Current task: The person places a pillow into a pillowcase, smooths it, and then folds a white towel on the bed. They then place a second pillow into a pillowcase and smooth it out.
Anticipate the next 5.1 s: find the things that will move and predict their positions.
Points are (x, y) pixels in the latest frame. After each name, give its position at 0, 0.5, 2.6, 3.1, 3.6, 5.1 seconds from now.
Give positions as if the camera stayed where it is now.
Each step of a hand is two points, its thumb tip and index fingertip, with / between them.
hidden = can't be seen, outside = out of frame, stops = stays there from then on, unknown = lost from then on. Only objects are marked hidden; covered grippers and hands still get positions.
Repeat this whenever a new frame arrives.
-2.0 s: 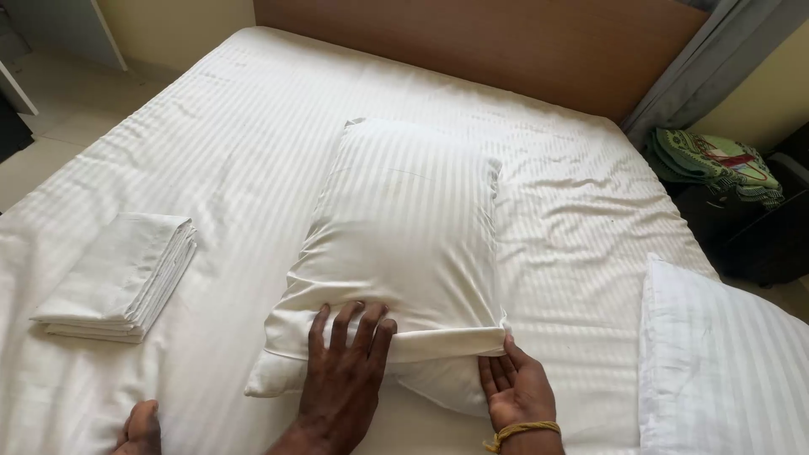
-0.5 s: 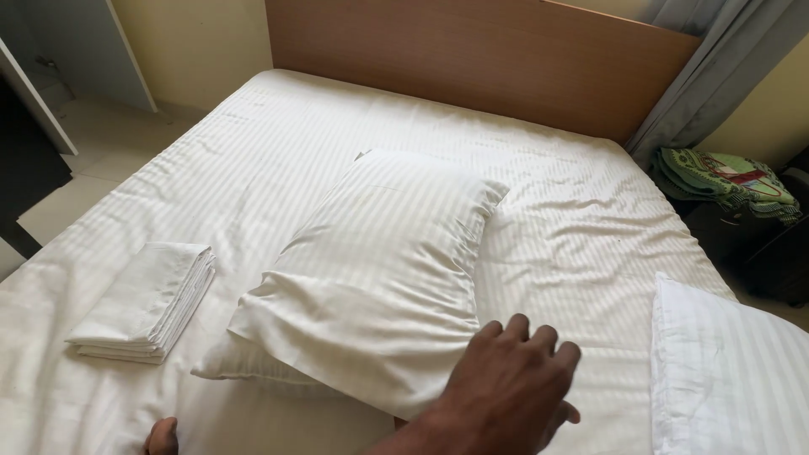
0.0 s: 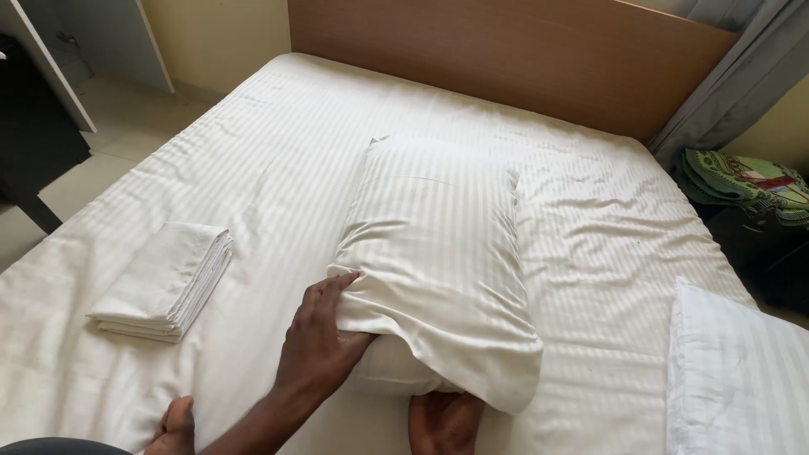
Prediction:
white pillow in striped satin pillowcase: (436, 268) (451, 265) (425, 274) (452, 241) (363, 283) (370, 329)
left hand: (369, 332)/(345, 277) (324, 310)/(328, 293) (353, 402)/(366, 414) (328, 240)/(327, 255) (218, 260)/(252, 285) (348, 243)/(301, 208)

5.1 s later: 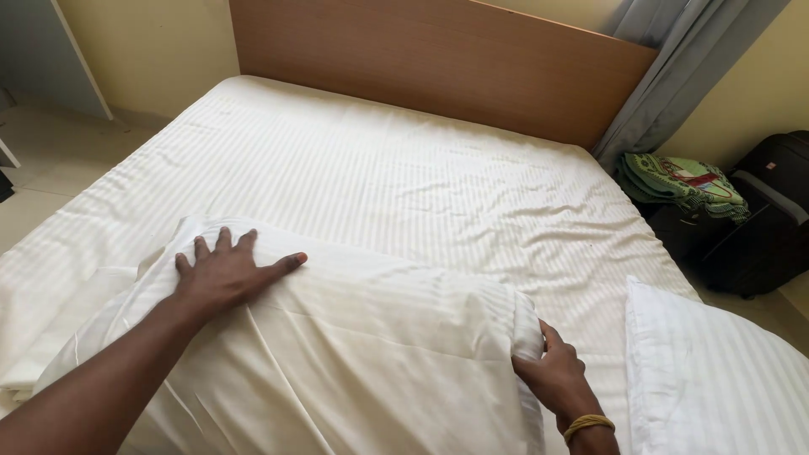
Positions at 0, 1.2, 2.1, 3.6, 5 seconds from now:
white pillow in striped satin pillowcase: (329, 354) (284, 333) (329, 334) (360, 342) (309, 361)
left hand: (301, 267)/(252, 232) (535, 286)/(526, 307) (473, 432)/(465, 398) (329, 357)/(285, 273) (339, 347)/(322, 278)
right hand: (501, 354)/(532, 321) (508, 354)/(503, 323) (526, 333)/(527, 316) (561, 428)/(572, 412) (462, 322)/(489, 297)

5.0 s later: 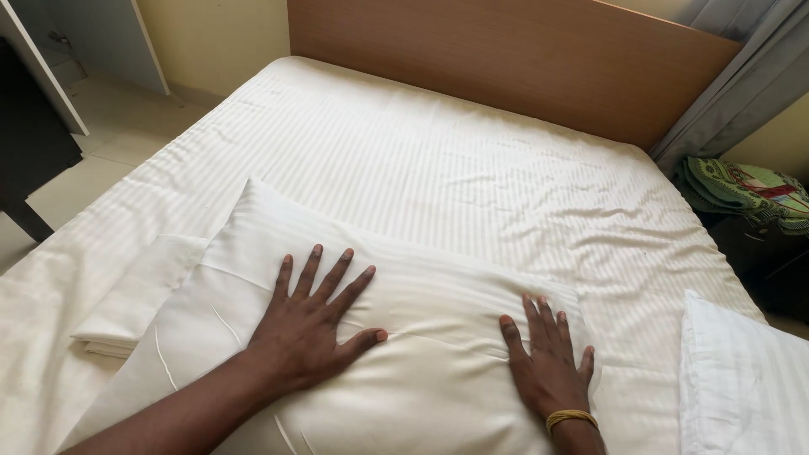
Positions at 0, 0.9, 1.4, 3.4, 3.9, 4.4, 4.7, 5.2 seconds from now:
white pillow in striped satin pillowcase: (348, 348) (356, 349) (341, 349) hidden hidden (370, 339) (368, 333) (295, 257)
folded white cloth: (137, 297) (137, 297) (137, 297) (164, 271) (145, 282) (155, 246) hidden hidden
left hand: (381, 337)/(369, 266) (372, 317)/(367, 260) (399, 347)/(381, 268) (196, 285)/(127, 289) (154, 285)/(100, 283) (233, 281)/(190, 300) (217, 273)/(188, 306) outside/(27, 298)
right hand: (504, 323)/(533, 299) (503, 327)/(517, 298) (417, 356)/(429, 300) unknown

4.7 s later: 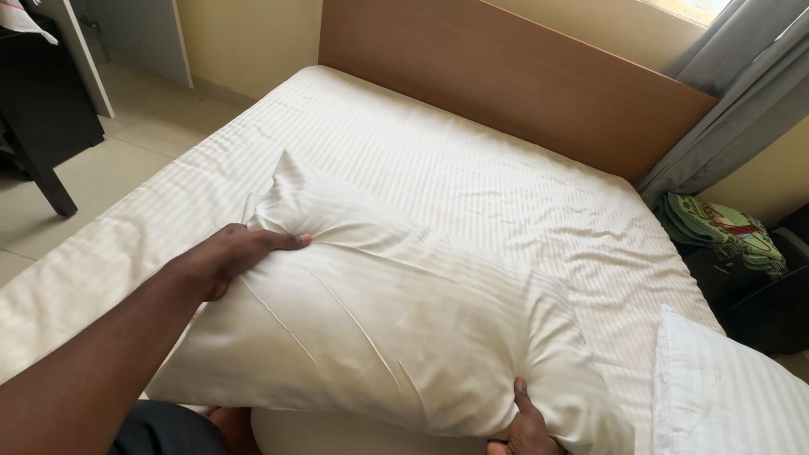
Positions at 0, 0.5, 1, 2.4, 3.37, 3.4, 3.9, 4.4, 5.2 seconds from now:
white pillow in striped satin pillowcase: (386, 322) (330, 246) (203, 271) (225, 243) stops
folded white cloth: hidden hidden hidden (381, 244) (500, 320) (493, 331) (494, 337) (489, 338) (453, 336)
left hand: (307, 244)/(272, 272) (138, 248)/(171, 249) (133, 325)/(144, 333) (468, 279)/(407, 309) (476, 373)/(472, 324) (467, 383)/(460, 344) (462, 405)/(440, 382) (451, 357)/(435, 337) (400, 340)/(379, 317)
right hand: (520, 380)/(498, 378) (479, 263)/(513, 249) (258, 200)/(323, 178) (421, 341)/(415, 321) (520, 339)/(526, 332) (511, 349)/(520, 340) (505, 374)/(525, 363) (491, 358)/(507, 366) (389, 396)/(382, 378)

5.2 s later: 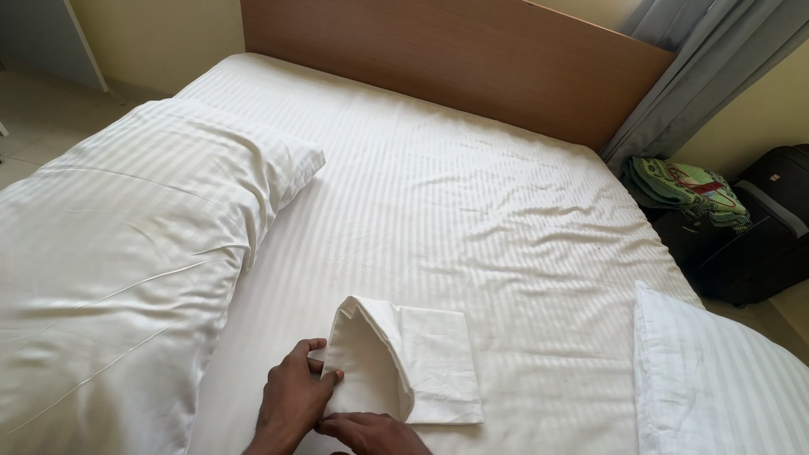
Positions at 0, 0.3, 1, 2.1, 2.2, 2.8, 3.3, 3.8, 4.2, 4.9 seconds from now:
folded white cloth: (402, 363) (399, 360) (405, 359) (428, 383) (429, 383) (413, 368) (416, 366) (417, 365) (397, 362) (394, 366)
left hand: (341, 375)/(318, 345) (320, 372)/(307, 314) (322, 410)/(329, 360) outside outside (353, 383)/(378, 335) (371, 366)/(365, 324) (359, 359)/(346, 303) (303, 367)/(290, 321) (383, 395)/(362, 340)
right hand: (333, 442)/(324, 420) (419, 418)/(425, 407) (474, 418)/(487, 384) (472, 369)/(493, 416) (473, 383)/(492, 417) (441, 388)/(455, 387) (455, 416)/(471, 385) (497, 369)/(528, 329) (473, 401)/(519, 378) (429, 375)/(449, 337)

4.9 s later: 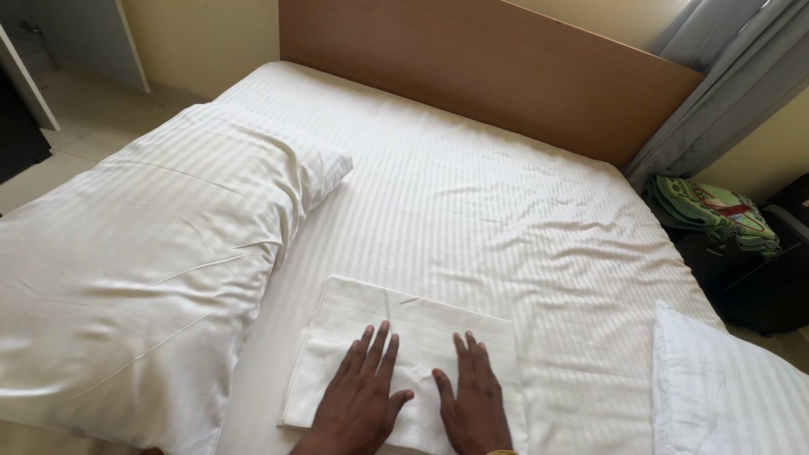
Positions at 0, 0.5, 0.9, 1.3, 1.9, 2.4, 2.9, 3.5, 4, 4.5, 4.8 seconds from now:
left hand: (394, 393)/(376, 339) (362, 369)/(328, 312) (342, 404)/(343, 378) (330, 426)/(333, 385) (337, 433)/(325, 386) (344, 432)/(332, 386) (339, 428)/(327, 383) (339, 434)/(323, 357) (326, 394)/(296, 329) (409, 416)/(411, 379) (430, 431)/(432, 387)
right hand: (438, 377)/(459, 341) (457, 368)/(490, 344) (357, 381)/(367, 341) (423, 360)/(452, 318) (334, 369)/(345, 325) (439, 361)/(472, 333) (333, 341)/(343, 303) (492, 392)/(529, 359) (432, 384)/(476, 345) (419, 362)/(431, 355) (431, 350)/(420, 371)

